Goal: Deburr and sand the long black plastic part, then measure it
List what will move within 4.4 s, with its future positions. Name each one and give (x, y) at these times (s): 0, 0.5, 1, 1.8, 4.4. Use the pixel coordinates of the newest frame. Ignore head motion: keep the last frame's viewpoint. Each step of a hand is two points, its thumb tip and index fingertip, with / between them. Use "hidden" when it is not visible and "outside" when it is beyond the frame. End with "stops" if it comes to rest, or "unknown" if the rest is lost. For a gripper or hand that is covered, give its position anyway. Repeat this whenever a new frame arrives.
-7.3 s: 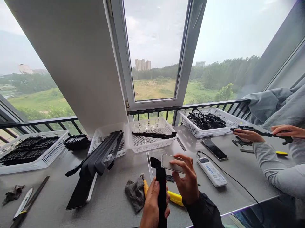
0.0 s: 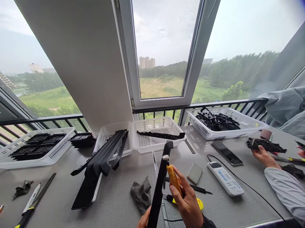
long black plastic part: hidden (157, 179) (149, 175) (153, 183) (141, 180)
yellow rotary tool: (174, 181) (171, 203) (172, 199) (175, 193) outside
right hand: (171, 184)/(170, 167) (169, 212)/(164, 189) unknown

